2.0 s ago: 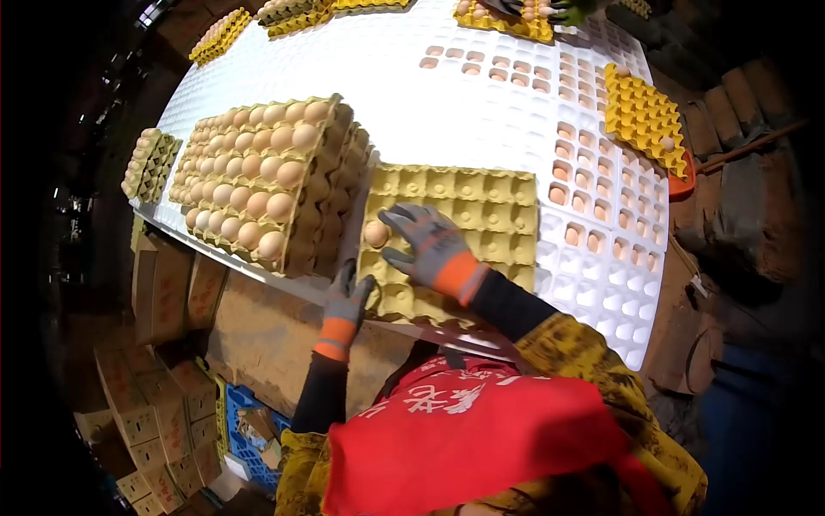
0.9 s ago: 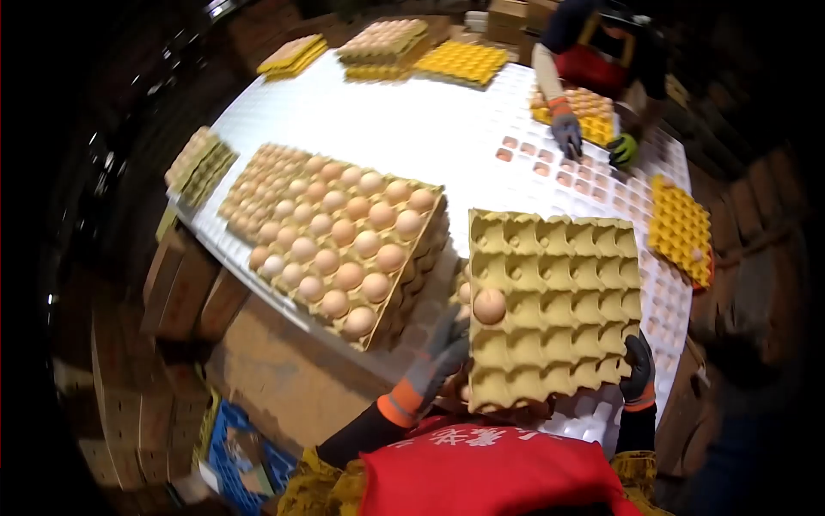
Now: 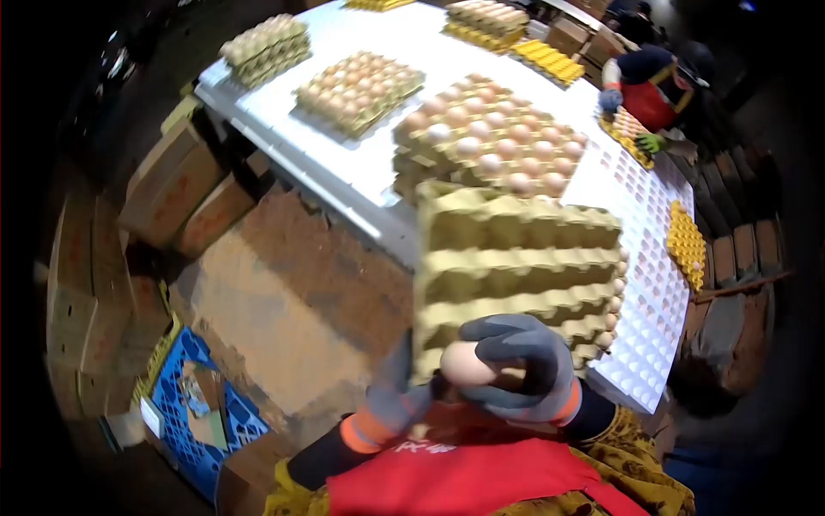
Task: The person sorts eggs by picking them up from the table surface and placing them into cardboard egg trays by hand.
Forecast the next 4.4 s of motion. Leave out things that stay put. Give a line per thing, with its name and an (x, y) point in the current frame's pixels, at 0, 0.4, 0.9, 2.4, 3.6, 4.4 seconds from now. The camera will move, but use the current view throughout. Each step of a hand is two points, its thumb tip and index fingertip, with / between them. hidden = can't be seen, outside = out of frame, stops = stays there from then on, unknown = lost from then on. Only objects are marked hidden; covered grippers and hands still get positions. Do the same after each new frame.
green cardboard egg tray: (516, 277) (251, 399) (315, 393) (415, 62) stops
single brown egg: (467, 364) (407, 313) hidden hidden hidden hidden
handful of eggs: hidden hidden (332, 313) (600, 304) (593, 289) (638, 324)
handful of eggs: hidden hidden hidden (621, 317) (624, 300) (667, 339)
left hand: (435, 380)/(431, 323) (257, 451)/(261, 443) (309, 438)/(316, 434) (600, 348)/(617, 326) (601, 302)/(609, 284) (650, 334)/(655, 319)
right hand: (468, 391)/(478, 344) (383, 307)/(385, 304) (420, 235)/(421, 233) (605, 353)/(610, 334) (620, 313)/(622, 294) (664, 344)/(669, 333)

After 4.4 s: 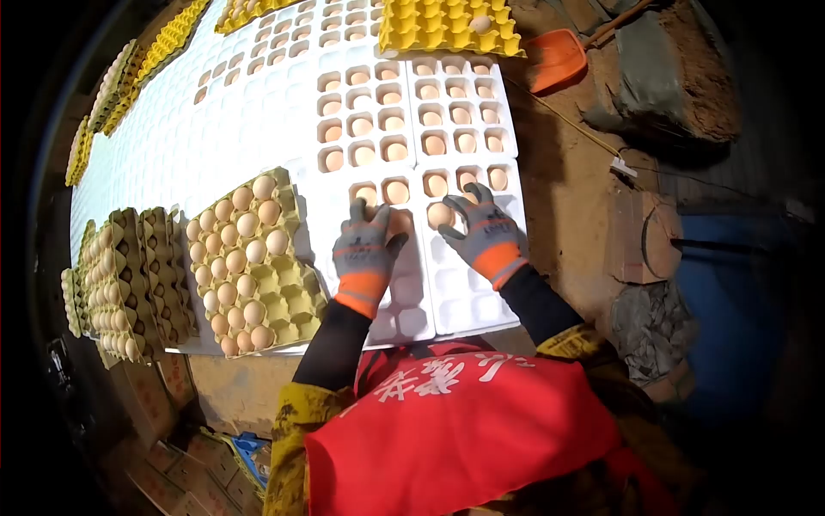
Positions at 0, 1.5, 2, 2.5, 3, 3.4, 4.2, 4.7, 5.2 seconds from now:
handful of eggs: (449, 213) (471, 213) (471, 213) (471, 213) (471, 213) (471, 213) hidden hidden hidden
handful of eggs: hidden (237, 223) (232, 201) (361, 260) (368, 265) (384, 263) hidden hidden hidden
handful of eggs: hidden (261, 211) (261, 183) (463, 261) (507, 252) (473, 247) hidden hidden hidden
handful of eggs: hidden hidden hidden hidden hidden hidden (204, 350) (188, 313) (217, 297)
handful of eggs: hidden hidden hidden hidden hidden hidden (252, 311) (247, 285) (324, 306)
left hand: (397, 239)/(387, 210) (247, 239)/(241, 212) (228, 211)/(224, 189) (364, 288)/(361, 251) (371, 271)/(357, 236) (361, 238)/(350, 210) (193, 340)/(198, 327) (188, 319)/(184, 290) (219, 310)/(204, 286)
right hand: (448, 227)/(449, 198) (263, 232)/(264, 206) (262, 199)/(251, 171) (446, 271)/(462, 243) (511, 239)/(510, 215) (491, 245)/(487, 220) (242, 325)/(238, 299) (239, 299)/(221, 268) (317, 322)/(317, 290)

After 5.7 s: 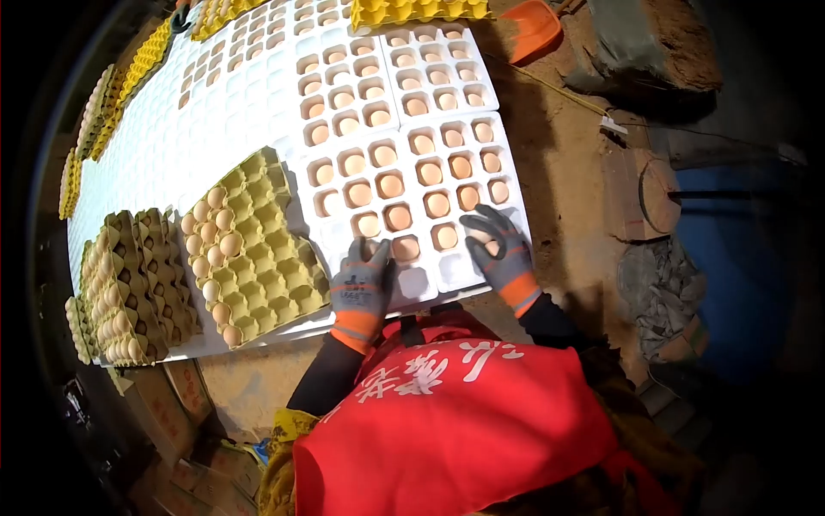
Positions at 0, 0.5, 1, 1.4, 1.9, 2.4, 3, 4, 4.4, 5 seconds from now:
handful of eggs: hidden hidden hidden (218, 262) (173, 287) (175, 258) (201, 200) (407, 286) (383, 296) hidden
handful of eggs: hidden hidden hidden hidden (233, 226) (218, 207) (204, 205) (463, 273) (484, 262) hidden
left hand: (393, 268)/(386, 241) (356, 232)/(345, 205) (220, 280)/(194, 257) (217, 262)/(216, 252) (174, 279)/(171, 260) (173, 251)/(176, 229) (211, 198)/(207, 198) (413, 300)/(404, 272) (359, 291)/(347, 267) (227, 344)/(202, 343)
right hand: (469, 244)/(465, 220) (491, 229)/(480, 206) (496, 205)/(498, 181) (230, 271)/(205, 251) (232, 232)/(223, 216) (209, 214)/(209, 204) (199, 221)/(200, 197) (462, 284)/(462, 257) (518, 248)/(511, 228) (310, 291)/(283, 275)

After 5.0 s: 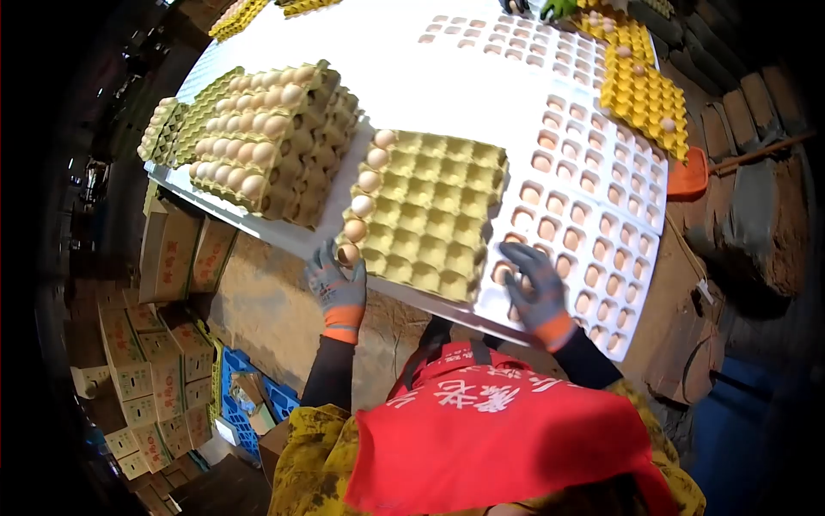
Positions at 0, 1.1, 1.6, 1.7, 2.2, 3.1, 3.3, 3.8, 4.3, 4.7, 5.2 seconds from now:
handful of eggs: (351, 245) (322, 232) (357, 151) (366, 132) (379, 136) (530, 73) (522, 76) (499, 72) stops
handful of eggs: hidden (384, 145) (404, 145) (449, 159) (529, 175) (564, 87) (578, 105) (549, 80) (469, 43) (459, 61) (459, 61)
left hand: (359, 259)/(334, 240) (313, 223)/(329, 207) (354, 162)/(348, 141) (370, 149)/(365, 120) (373, 137)/(377, 124) (534, 77)/(527, 62) (516, 70)/(516, 59) (494, 51)/(492, 35) (390, 133)/(391, 111) (361, 183)/(353, 159) (354, 239)/(340, 226)
right hand: (509, 275)/(504, 249) (376, 149)/(371, 129) (393, 152)/(398, 134) (439, 143)/(439, 145) (530, 159)/(527, 155) (566, 85)/(571, 72) (575, 80)/(581, 78) (544, 69)/(548, 60) (456, 42)/(461, 29) (479, 64)/(483, 53) (514, 180)/(524, 163)

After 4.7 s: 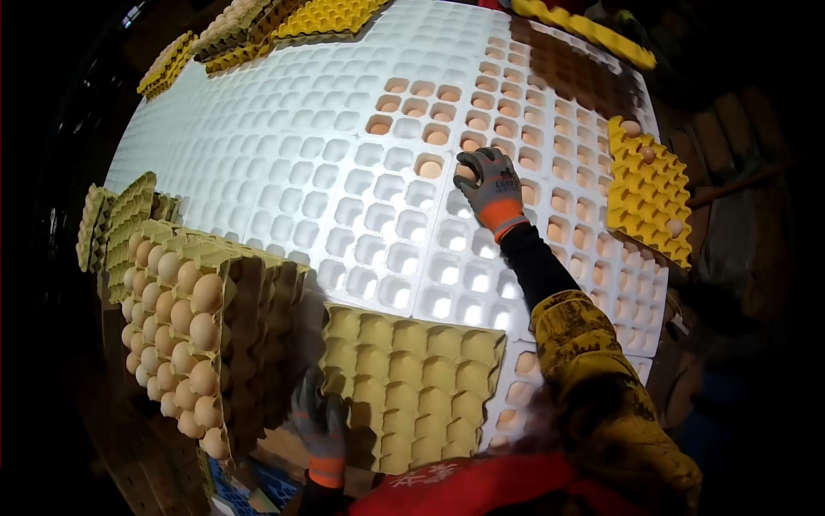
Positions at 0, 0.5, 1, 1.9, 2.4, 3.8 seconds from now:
green cardboard egg tray: (406, 387) (410, 385) (435, 400) (107, 249) (123, 242) (123, 231)
yellow plastic egg tray: (648, 191) (648, 191) (648, 191) (648, 191) (648, 191) (627, 152)
left hand: (332, 400)/(312, 371) (334, 425)/(313, 406) outside (103, 289)/(106, 283) (111, 288)/(111, 281) (292, 439)/(293, 398)
right hand: (459, 178)/(464, 157) (516, 380)/(526, 351) (520, 473)/(546, 436) (279, 419)/(306, 375) (429, 415)/(457, 385) (600, 214)/(613, 203)

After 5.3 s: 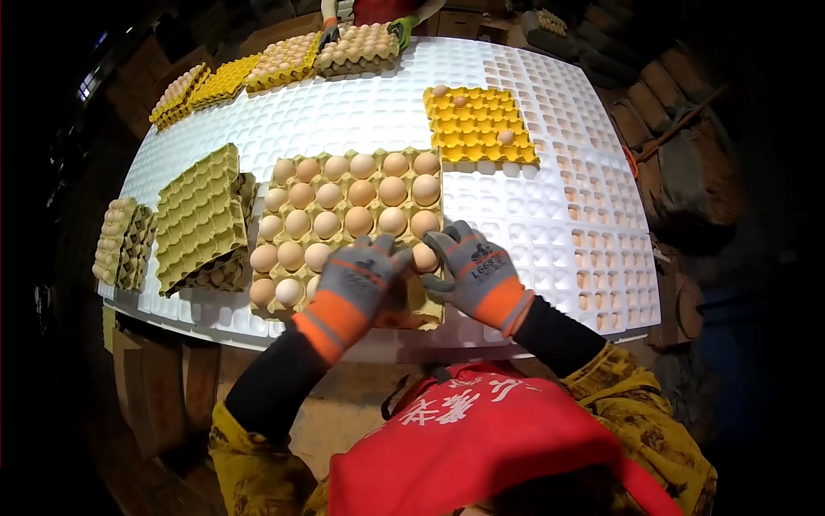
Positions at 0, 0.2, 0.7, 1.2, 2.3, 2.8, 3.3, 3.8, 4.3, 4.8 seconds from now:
handful of eggs: (387, 264) (369, 242) (388, 217) (591, 200) (594, 147) (585, 144) hidden hidden hidden hidden
handful of eggs: (428, 259) (478, 235) (475, 209) (623, 203) (635, 167) (590, 165) (563, 168) hidden hidden hidden
handful of eggs: hidden hidden hidden hidden hidden hidden hidden (351, 220) (300, 173) (358, 180)
handful of eggs: hidden hidden hidden hidden hidden hidden hidden (403, 186) (480, 174) (468, 144)
left hand: (387, 288)/(396, 261) (378, 248)/(375, 222) (379, 232)/(386, 204) (593, 216)/(579, 190) (595, 145)/(587, 134) (562, 151)/(566, 134) (528, 217)/(526, 192) (366, 240)/(372, 219) (294, 169)/(310, 156) (353, 181)/(364, 155)
right hand: (433, 269)/(429, 232) (484, 232)/(469, 217) (467, 232)/(460, 183) (624, 202)/(617, 200) (639, 167)/(634, 157) (588, 168)/(587, 157) (561, 172)/(558, 155) (423, 209)/(416, 173) (485, 158)/(470, 146) (477, 132)/(458, 116)

